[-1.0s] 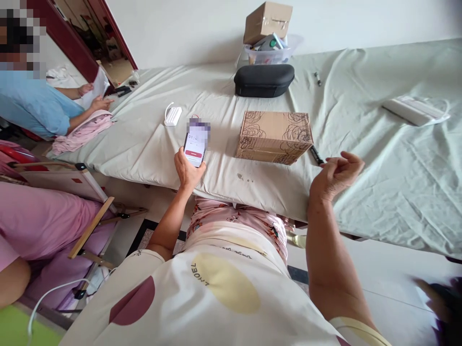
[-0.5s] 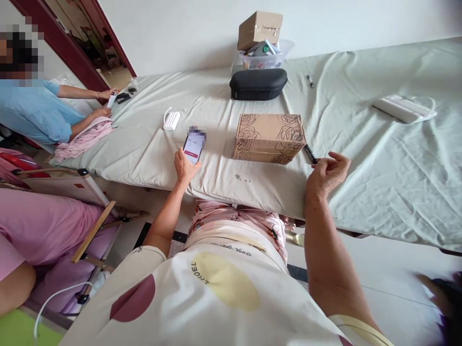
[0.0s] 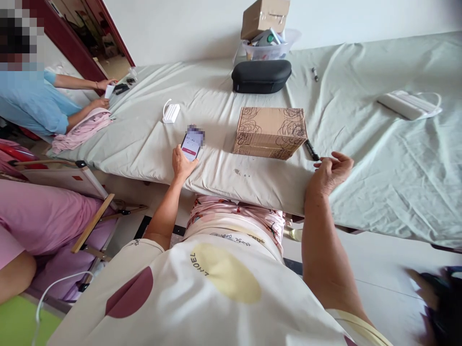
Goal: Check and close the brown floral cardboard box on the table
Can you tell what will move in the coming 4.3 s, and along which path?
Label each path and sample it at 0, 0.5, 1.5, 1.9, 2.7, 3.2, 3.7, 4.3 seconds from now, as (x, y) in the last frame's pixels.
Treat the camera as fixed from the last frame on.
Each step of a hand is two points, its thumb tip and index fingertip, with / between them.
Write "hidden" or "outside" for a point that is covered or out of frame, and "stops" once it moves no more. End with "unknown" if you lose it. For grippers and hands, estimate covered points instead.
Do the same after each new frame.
left hand: (194, 160)/(182, 145) (192, 161)/(180, 147) (192, 158)/(178, 141) (194, 159)/(181, 142) (186, 153)/(178, 144) (181, 154)/(177, 144) stops

